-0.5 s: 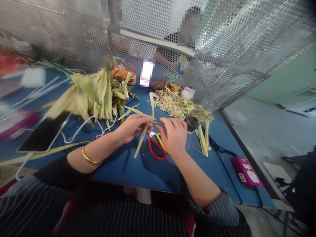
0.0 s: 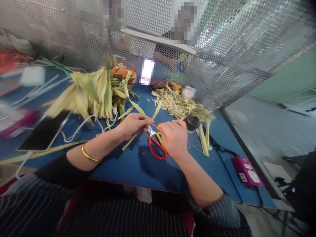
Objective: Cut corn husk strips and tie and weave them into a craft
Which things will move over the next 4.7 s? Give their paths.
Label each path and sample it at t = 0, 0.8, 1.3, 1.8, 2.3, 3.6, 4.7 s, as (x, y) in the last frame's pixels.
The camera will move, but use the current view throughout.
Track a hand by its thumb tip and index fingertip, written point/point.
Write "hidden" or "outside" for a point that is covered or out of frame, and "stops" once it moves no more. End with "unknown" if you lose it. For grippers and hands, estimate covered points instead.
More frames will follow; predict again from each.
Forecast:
crossed corn husk strip weaving: (150, 123) (156, 129) (155, 133) (157, 136) (154, 128) (153, 120) (153, 121)
left hand: (155, 122)/(153, 123) (160, 130)/(155, 135) (159, 135)/(155, 141) (159, 141)/(153, 146) (156, 123)/(160, 131) (155, 121)/(157, 119) (154, 119)/(156, 124)
right hand: (159, 127)/(159, 130) (158, 124)/(160, 129) (159, 125)/(160, 127) (156, 127)/(159, 134) (173, 115)/(170, 119) (150, 132)/(151, 140) (163, 124)/(160, 123)

